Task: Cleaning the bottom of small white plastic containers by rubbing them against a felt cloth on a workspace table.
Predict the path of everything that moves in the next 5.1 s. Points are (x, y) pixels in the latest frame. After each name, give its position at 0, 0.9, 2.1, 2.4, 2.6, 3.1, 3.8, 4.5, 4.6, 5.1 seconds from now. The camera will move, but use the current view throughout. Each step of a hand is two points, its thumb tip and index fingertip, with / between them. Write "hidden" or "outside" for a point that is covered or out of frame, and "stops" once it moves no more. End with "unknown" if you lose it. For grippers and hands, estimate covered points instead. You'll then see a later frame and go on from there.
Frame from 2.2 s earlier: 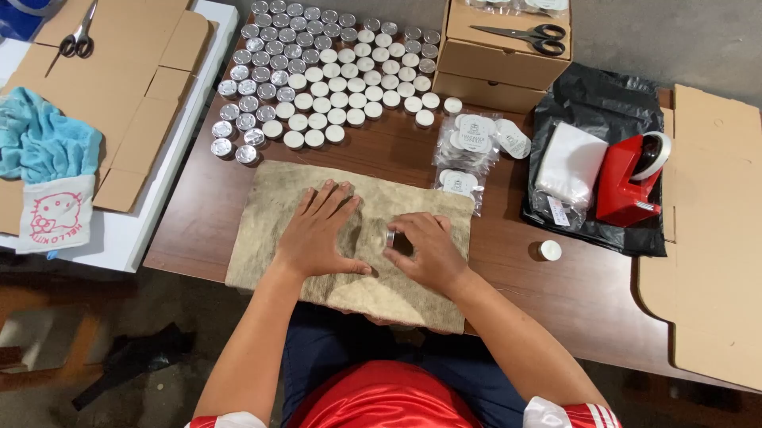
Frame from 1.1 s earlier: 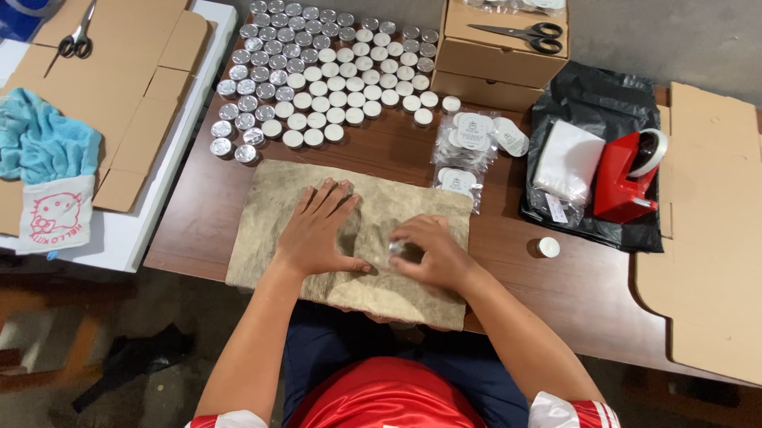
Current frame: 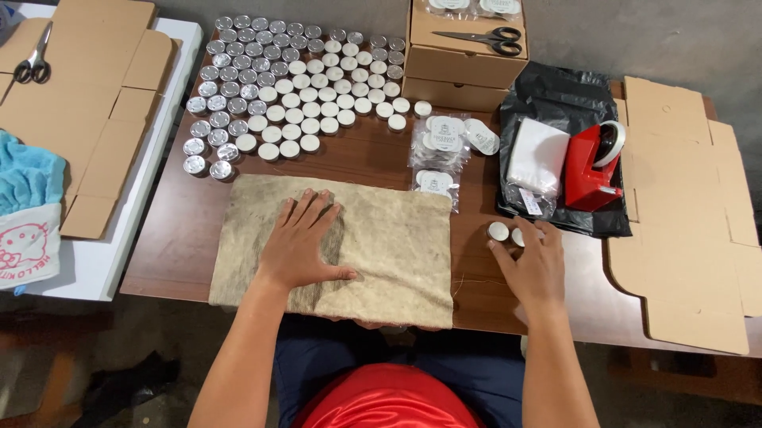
white tealight candle in a metal cup: (498, 232) (473, 221) (479, 216) stops
white tealight candle in a metal cup: (519, 237) (485, 237) stops
white tealight candle in a metal cup: (310, 143) (310, 143) (310, 143) (310, 143) (310, 143) (310, 143) (343, 205) (380, 265) (384, 255) (388, 255)
left hand: (362, 275)/(339, 207) (364, 274)/(340, 207) (362, 274)/(339, 208) (360, 276)/(338, 208) (359, 275)/(338, 208) (355, 278)/(339, 205) (358, 277)/(341, 207) (376, 284)/(358, 229) (379, 288)/(359, 230) (374, 291)/(345, 221)
right hand: (491, 244)/(517, 220) (468, 234)/(484, 216) (458, 227)/(490, 213) (462, 245)/(493, 224) (462, 243)/(506, 216) (324, 170)/(317, 147) (340, 216)/(334, 199) (381, 276)/(378, 254) (382, 267)/(381, 246) (388, 267)/(384, 246)

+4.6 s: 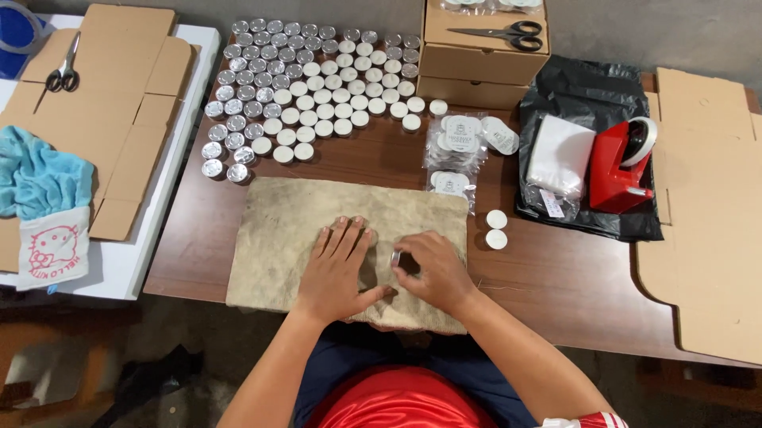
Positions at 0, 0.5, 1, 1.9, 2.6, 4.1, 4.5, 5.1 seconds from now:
left hand: (391, 291)/(370, 232) (385, 294)/(356, 223) (370, 292)/(334, 221) stops

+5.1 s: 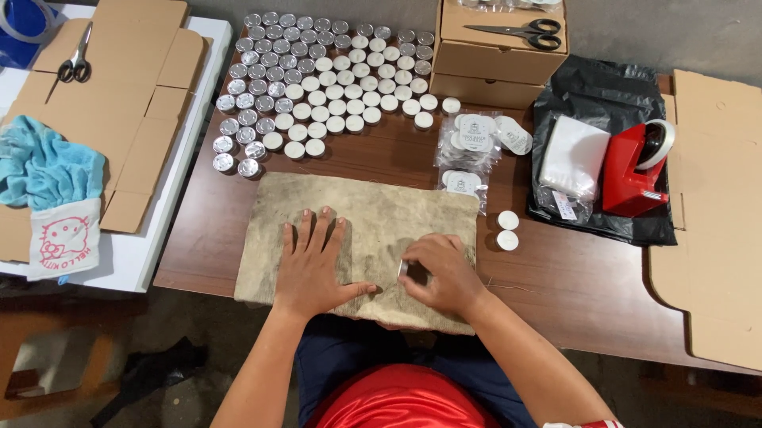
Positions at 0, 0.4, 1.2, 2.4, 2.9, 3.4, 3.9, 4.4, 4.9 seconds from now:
white tealight candle in a metal cup: (404, 269) (406, 254) (405, 252) (406, 256) (403, 268) (404, 255) (407, 260) (404, 265) (406, 256)
right hand: (401, 279)/(402, 260) (403, 264)/(406, 246) (403, 263)/(406, 246) (410, 255)/(407, 247) (400, 279)/(402, 259) (396, 272)/(402, 247) (411, 254)/(409, 247) (399, 276)/(404, 256) (401, 263)/(406, 253)

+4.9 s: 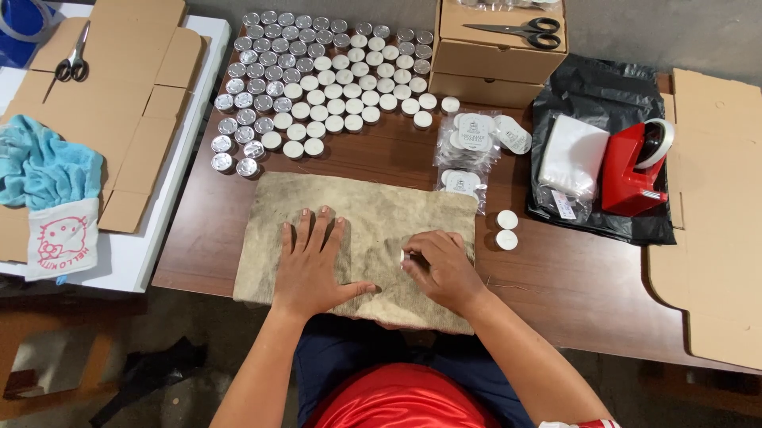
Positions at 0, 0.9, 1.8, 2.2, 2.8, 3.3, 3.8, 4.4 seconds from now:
white tealight candle in a metal cup: (405, 256) (407, 253) (405, 249) (406, 255) (405, 261) (413, 249) (426, 238) (407, 264)
right hand: (399, 262)/(405, 253) (398, 265)/(408, 245) (411, 256)/(403, 239) (406, 257)/(403, 248) (403, 271)/(396, 253) (410, 260)/(404, 234) (422, 248)/(421, 222) (403, 278)/(399, 253)

